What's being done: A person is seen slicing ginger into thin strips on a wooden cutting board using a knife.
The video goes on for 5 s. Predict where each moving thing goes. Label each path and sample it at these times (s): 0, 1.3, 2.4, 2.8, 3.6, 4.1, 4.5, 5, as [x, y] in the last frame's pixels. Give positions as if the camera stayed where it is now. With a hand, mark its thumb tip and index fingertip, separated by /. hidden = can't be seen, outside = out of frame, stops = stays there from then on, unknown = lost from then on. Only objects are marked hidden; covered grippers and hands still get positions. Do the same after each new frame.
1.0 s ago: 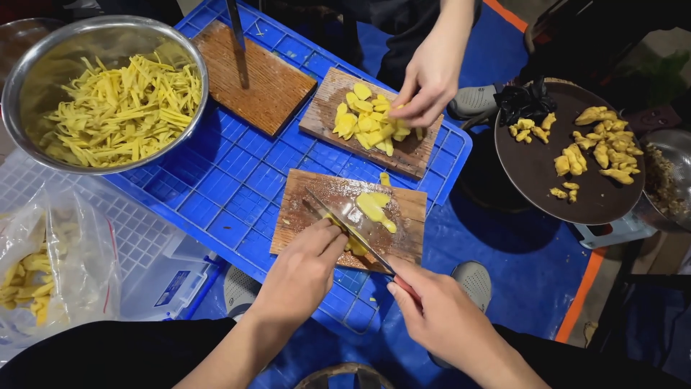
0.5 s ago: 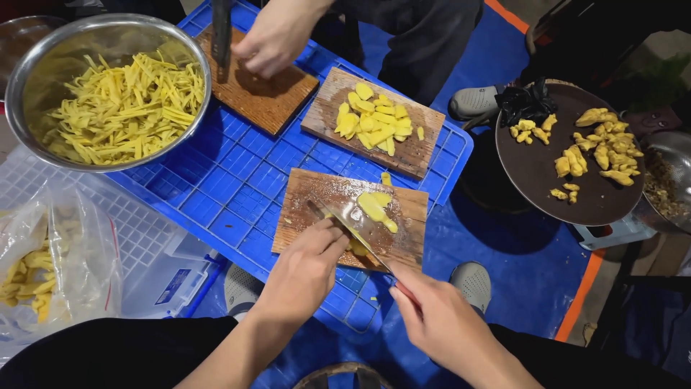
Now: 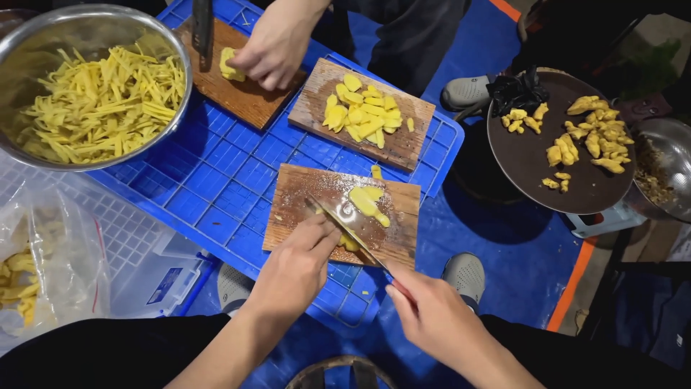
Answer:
red-handled kitchen knife: [365, 251] [387, 258] [362, 250] [354, 245] [361, 251] [371, 254] [376, 252] [365, 253]
peeled ginger piece: [347, 241] [339, 235] [339, 236] [332, 232] stops
left hand: [321, 248]/[338, 231] [325, 248]/[338, 231] [325, 246]/[337, 236] [323, 246]/[336, 238] [319, 249]/[334, 246] [316, 247]/[333, 239] [316, 247]/[335, 231] [320, 244]/[333, 234]
right hand: [388, 289]/[376, 264] [406, 285]/[390, 268] [385, 290]/[375, 263] [374, 283]/[362, 254] [385, 291]/[373, 262] [389, 283]/[372, 264] [398, 289]/[382, 258] [387, 293]/[378, 263]

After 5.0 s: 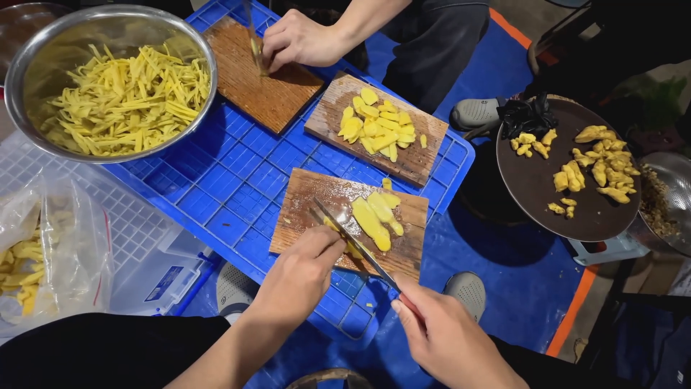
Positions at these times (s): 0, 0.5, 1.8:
right hand: [394, 305]/[386, 274] [382, 292]/[372, 275] [399, 300]/[383, 279]

